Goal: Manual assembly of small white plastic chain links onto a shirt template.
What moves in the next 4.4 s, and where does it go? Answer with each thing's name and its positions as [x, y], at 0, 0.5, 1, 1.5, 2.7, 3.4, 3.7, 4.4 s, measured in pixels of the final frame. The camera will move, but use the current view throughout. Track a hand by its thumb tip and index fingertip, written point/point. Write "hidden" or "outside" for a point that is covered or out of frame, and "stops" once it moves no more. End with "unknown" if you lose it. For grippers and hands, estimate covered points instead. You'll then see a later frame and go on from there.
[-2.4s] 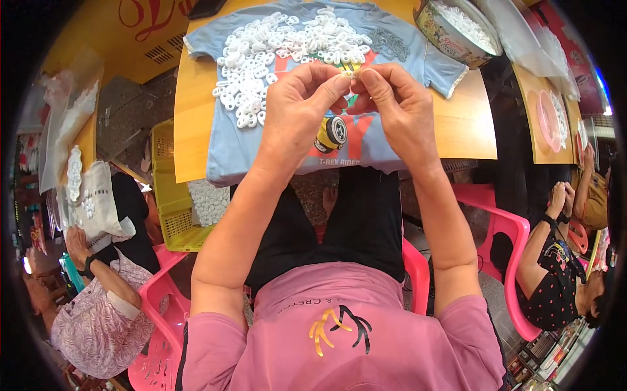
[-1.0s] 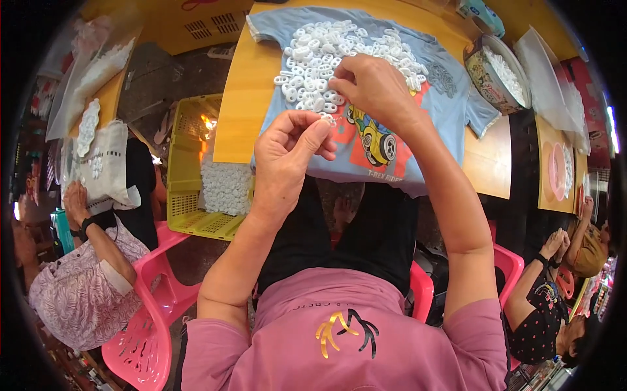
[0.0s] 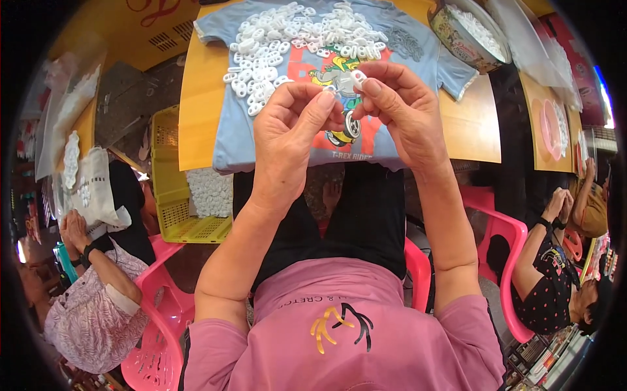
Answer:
white plastic oval link: [330, 90] [339, 87] [338, 89] [340, 90] [270, 152] hidden hidden hidden
white plastic oval link: [358, 79] [360, 78] [349, 81] [345, 85] [271, 151] hidden hidden hidden
left hand: [328, 94]/[327, 94] [337, 91]/[335, 92] [336, 92]/[333, 93] [339, 94]/[337, 95] [262, 168]/[293, 143] [187, 194]/[189, 192] [274, 179]/[273, 179] [345, 106]/[352, 91]
right hand: [372, 81]/[361, 66] [371, 87]/[363, 71] [361, 92]/[358, 72] [353, 97]/[350, 79] [292, 160]/[285, 79] [381, 62]/[382, 56] [329, 52]/[336, 48] [364, 91]/[358, 96]

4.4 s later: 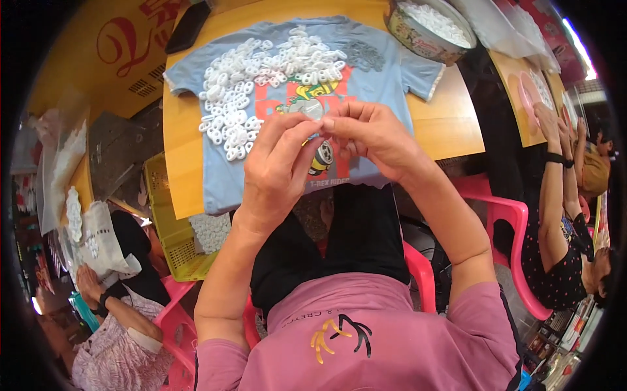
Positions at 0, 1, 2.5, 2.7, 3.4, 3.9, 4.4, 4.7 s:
white plastic oval link: [320, 123] [334, 127] [325, 126] [325, 125] [325, 126] [323, 124] [318, 119] [316, 116]
left hand: [313, 137]/[315, 122] [330, 136]/[328, 129] [322, 132]/[317, 121] [322, 131]/[318, 121] [321, 129]/[317, 119] [320, 128]/[318, 118] [315, 123]/[313, 115] [314, 121]/[313, 113]
right hand: [328, 118]/[325, 124] [374, 91]/[375, 84] [369, 91]/[373, 86] [372, 90]/[372, 84] [380, 85]/[385, 80] [374, 82]/[380, 76] [373, 70]/[371, 70] [345, 98]/[333, 90]

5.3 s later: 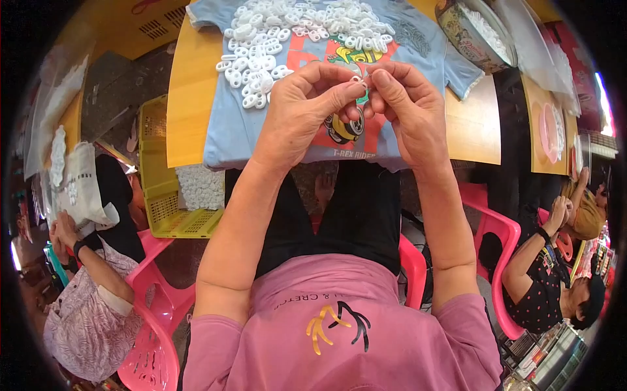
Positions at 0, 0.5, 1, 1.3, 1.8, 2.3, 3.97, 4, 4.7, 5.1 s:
left hand: [354, 83]/[355, 79] [359, 87]/[360, 84] [361, 89]/[360, 85] [362, 90]/[360, 87] [358, 89]/[358, 87] [358, 84]/[359, 82] [358, 91]/[354, 93] [357, 90]/[354, 92] [356, 83]/[354, 85] [354, 81]/[353, 82]
right hand: [381, 76]/[369, 68] [376, 79]/[368, 75] [376, 81]/[369, 78] [375, 82]/[369, 80] [366, 83]/[363, 78] [379, 80]/[369, 72] [371, 88]/[375, 85] [373, 88]/[377, 85] [375, 63]/[375, 67] [359, 40]/[364, 34]

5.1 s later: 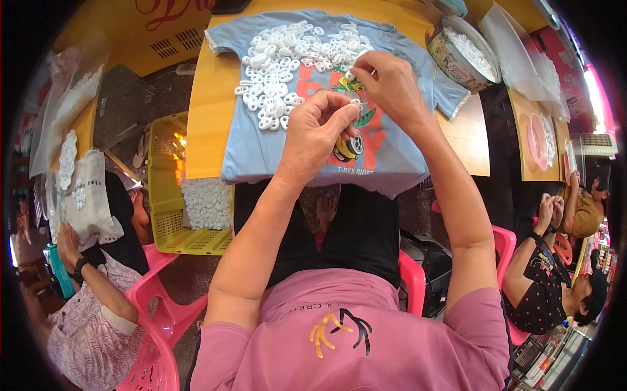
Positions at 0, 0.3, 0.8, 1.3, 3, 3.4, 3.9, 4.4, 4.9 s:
white plastic oval link: [356, 103] [355, 102] [352, 103] [352, 103] [352, 97] [350, 98] [346, 97] [339, 88] [334, 87]
white plastic oval link: [350, 74] [368, 93] [377, 92] [366, 97] [362, 91] [355, 93] [350, 94] [341, 85] [334, 86]
left hand: [355, 107]/[353, 108] [354, 107]/[353, 107] [351, 107]/[351, 107] [352, 107]/[351, 108] [351, 102]/[350, 102] [350, 104]/[348, 104] [347, 103]/[346, 103] [335, 95]/[334, 97] [335, 96]/[334, 98]
right hand: [358, 70]/[362, 64] [376, 96]/[379, 85] [387, 96]/[377, 88] [376, 103]/[366, 91] [371, 97]/[367, 85] [363, 98]/[360, 87] [359, 97]/[356, 87] [348, 90]/[347, 84] [342, 91]/[344, 85]

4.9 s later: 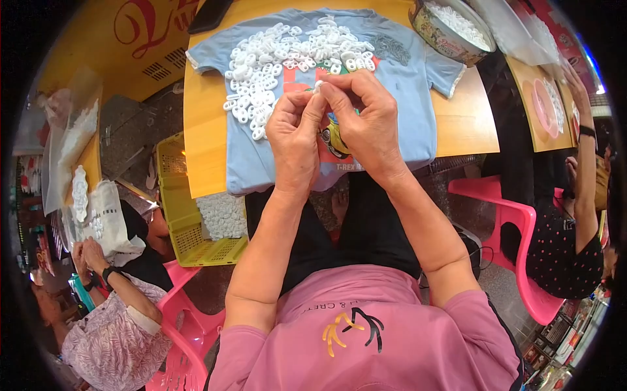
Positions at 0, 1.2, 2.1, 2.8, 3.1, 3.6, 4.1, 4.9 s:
white plastic oval link: [318, 86] [316, 105] hidden hidden hidden hidden hidden hidden
white plastic oval link: [318, 85] [316, 105] hidden hidden hidden hidden hidden hidden
white plastic oval link: hidden hidden hidden hidden [296, 76] [320, 79] [343, 92] [355, 109]
left hand: [320, 95]/[321, 97] [320, 109]/[338, 98] [205, 208]/[189, 201] [230, 161]/[224, 141] [288, 137]/[291, 118] [308, 111]/[309, 96] [340, 105]/[337, 94] [348, 113]/[347, 104]
right hand: [327, 88]/[328, 82] [336, 104]/[333, 70] [294, 64]/[298, 58] [316, 81]/[316, 74] [307, 73]/[302, 66] [328, 78]/[321, 72] [358, 94]/[349, 90] [382, 95]/[376, 94]

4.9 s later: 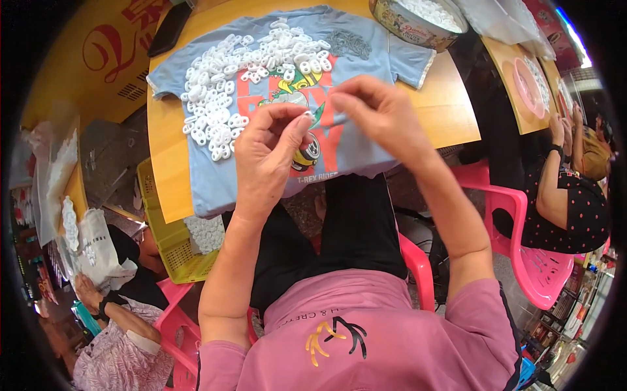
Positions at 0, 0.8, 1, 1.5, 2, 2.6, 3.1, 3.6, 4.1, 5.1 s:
white plastic oval link: [309, 115] [300, 112] [293, 109] [291, 106] [295, 108] stops
left hand: [302, 121]/[300, 112] [297, 116]/[297, 110] [291, 113]/[291, 107] [290, 113]/[290, 108] unknown
right hand: [337, 97]/[333, 96] [361, 86]/[359, 80] [367, 82]/[358, 75] [365, 63]/[366, 56] [375, 87]/[379, 81] [368, 90]/[364, 83] [336, 90]/[335, 91] [306, 102]/[303, 104] stops

